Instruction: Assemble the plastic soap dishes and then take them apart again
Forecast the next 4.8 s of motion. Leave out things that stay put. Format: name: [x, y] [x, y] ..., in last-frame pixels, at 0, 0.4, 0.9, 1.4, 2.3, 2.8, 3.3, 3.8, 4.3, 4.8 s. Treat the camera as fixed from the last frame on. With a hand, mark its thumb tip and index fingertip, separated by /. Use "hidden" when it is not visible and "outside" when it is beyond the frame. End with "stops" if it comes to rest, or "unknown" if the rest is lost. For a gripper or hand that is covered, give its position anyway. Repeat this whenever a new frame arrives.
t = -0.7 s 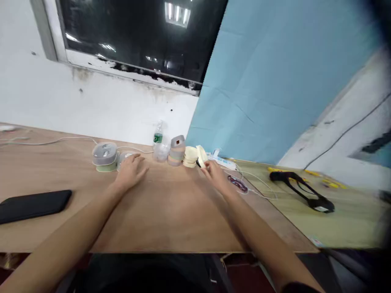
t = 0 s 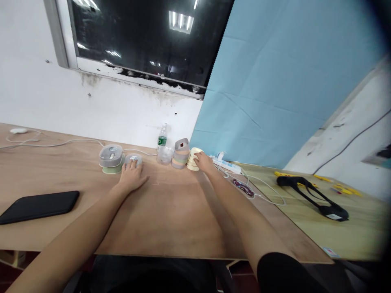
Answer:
grey soap dish shell: [133, 162] [145, 165] [163, 180] [159, 182] [162, 181] [163, 175] [158, 167] [158, 167] [157, 166] [157, 172]
clear soap dish lid: [133, 158] [145, 162] [163, 176] [157, 157] [165, 151] stops
cream soap dish base: hidden hidden hidden hidden hidden hidden [156, 187] [152, 189] [167, 179] [208, 151]
left hand: [148, 175]/[143, 163] [157, 181]/[155, 169] [163, 188]/[162, 172] [149, 163]/[155, 159] [163, 190]/[160, 173] [159, 173]/[158, 170] [152, 165]/[153, 169] [152, 165]/[152, 165] [151, 165]/[150, 163] [156, 172]/[153, 167]
right hand: [196, 159]/[194, 155] [185, 178]/[182, 178] [176, 186]/[172, 171] [162, 184]/[161, 171] [168, 146]/[167, 141] [177, 173]/[173, 166] [173, 179]/[166, 171] [160, 187]/[158, 182] [177, 188]/[174, 184] [208, 160]/[208, 159]

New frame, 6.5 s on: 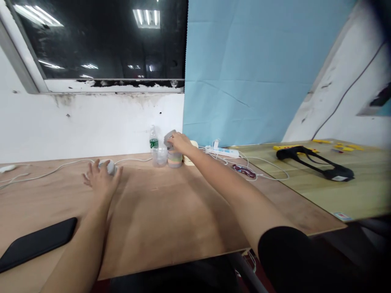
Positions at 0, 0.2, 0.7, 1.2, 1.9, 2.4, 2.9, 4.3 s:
grey soap dish shell: [109, 168] [109, 168] [108, 170] [158, 181] [156, 185] [156, 186] [155, 184] hidden
clear soap dish lid: [108, 165] [108, 165] [107, 166] [158, 175] [167, 160] [158, 152] stops
left hand: [122, 167]/[112, 161] [116, 170]/[101, 166] [116, 172]/[100, 167] [158, 188]/[152, 169] [153, 186]/[147, 167] [153, 187]/[150, 171] [152, 185]/[151, 173] unknown
right hand: [171, 147]/[169, 143] [171, 148]/[171, 147] [167, 170]/[165, 170] [166, 189]/[165, 168] [170, 166]/[170, 167] [163, 138]/[157, 147] [167, 148]/[165, 156] [182, 169]/[181, 169]

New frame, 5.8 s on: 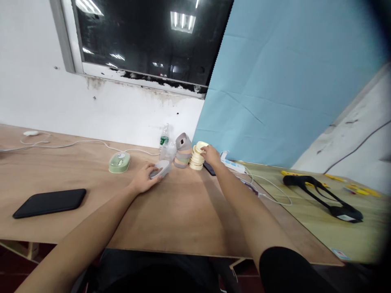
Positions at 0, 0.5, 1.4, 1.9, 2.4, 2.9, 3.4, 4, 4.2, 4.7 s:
grey soap dish shell: [161, 169] [159, 165] [175, 166] [186, 173] [183, 171] stops
green soap dish shell: [120, 164] [120, 164] [120, 164] [127, 161] [136, 163] [153, 173] [159, 172] [157, 171] stops
clear soap dish lid: [120, 157] [120, 157] [120, 157] [124, 155] [135, 159] [153, 166] [163, 157] [167, 146] stops
left hand: [161, 176]/[159, 170] [155, 164]/[161, 166] [163, 175]/[164, 173] [137, 164]/[127, 157] [142, 166]/[129, 161] [154, 173]/[152, 164] unknown
right hand: [202, 154]/[201, 150] [186, 170]/[185, 166] [182, 170]/[183, 168] [196, 170]/[198, 169] [186, 173]/[186, 169] [183, 175]/[181, 175] [155, 177]/[154, 165] [168, 143]/[165, 140] [169, 142]/[169, 139] [165, 178]/[161, 176]

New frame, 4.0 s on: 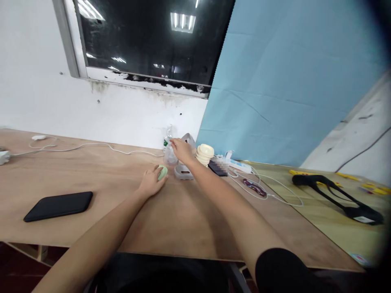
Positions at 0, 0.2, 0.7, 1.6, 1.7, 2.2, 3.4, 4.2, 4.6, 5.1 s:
grey soap dish shell: [183, 173] [183, 173] [183, 173] [183, 173] [183, 173] [183, 173] [183, 173] [183, 173] [191, 171] [194, 168]
green soap dish shell: [162, 173] [161, 173] [160, 173] [170, 165] [169, 164] [158, 161] [167, 167] [173, 175] [177, 177] [165, 173]
cream soap dish base: hidden hidden hidden [172, 166] [172, 166] [191, 153] [206, 149] stops
left hand: [167, 176]/[164, 167] [165, 176]/[162, 169] [165, 179]/[159, 171] [165, 170]/[170, 170] [161, 167]/[166, 169] [152, 162]/[157, 167] [164, 173]/[165, 172] [170, 181]/[170, 171] [171, 181]/[173, 172] [149, 161]/[161, 172]
right hand: [173, 144]/[169, 141] [174, 144]/[173, 140] [170, 180]/[167, 178] [165, 181]/[165, 183] [165, 180]/[165, 183] [188, 168]/[186, 170] [207, 153]/[206, 155] [183, 179]/[182, 167] [188, 177]/[187, 169] [201, 167]/[198, 170]

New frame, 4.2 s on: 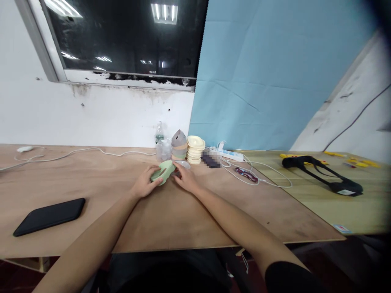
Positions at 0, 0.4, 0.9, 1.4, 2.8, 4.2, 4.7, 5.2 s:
grey soap dish shell: [184, 165] [181, 166] [182, 163] [165, 186] [177, 164] stops
green soap dish shell: [163, 172] [166, 173] [155, 171] [166, 172] [176, 171] [173, 174] stops
left hand: [161, 179]/[162, 169] [162, 179]/[164, 170] [139, 161]/[153, 170] [154, 166]/[163, 174] [165, 183]/[162, 171] [167, 178]/[161, 164] [165, 183]/[162, 175] [165, 183]/[162, 175]
right hand: [176, 174]/[174, 163] [181, 173]/[180, 165] [191, 161]/[189, 164] [173, 177]/[172, 170] [181, 169]/[182, 161] [179, 173]/[180, 163] [181, 172]/[182, 166] [182, 171]/[182, 166]

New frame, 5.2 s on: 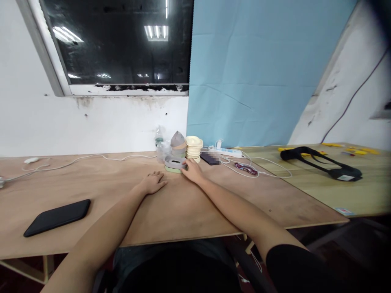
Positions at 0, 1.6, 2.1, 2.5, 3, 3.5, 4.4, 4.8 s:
grey soap dish shell: [175, 163] [173, 163] [173, 163] [174, 162] [175, 160] [173, 172] [176, 187] [170, 184]
cream soap dish base: [194, 142] [182, 154] [173, 180] [172, 186] [172, 193] stops
left hand: [167, 182]/[164, 175] [156, 165]/[156, 166] [170, 183]/[170, 176] unknown
right hand: [182, 169]/[182, 165] [189, 162]/[186, 159] [179, 174]/[173, 166] [183, 170]/[181, 166] [184, 164]/[184, 158] [178, 167]/[179, 173] unknown

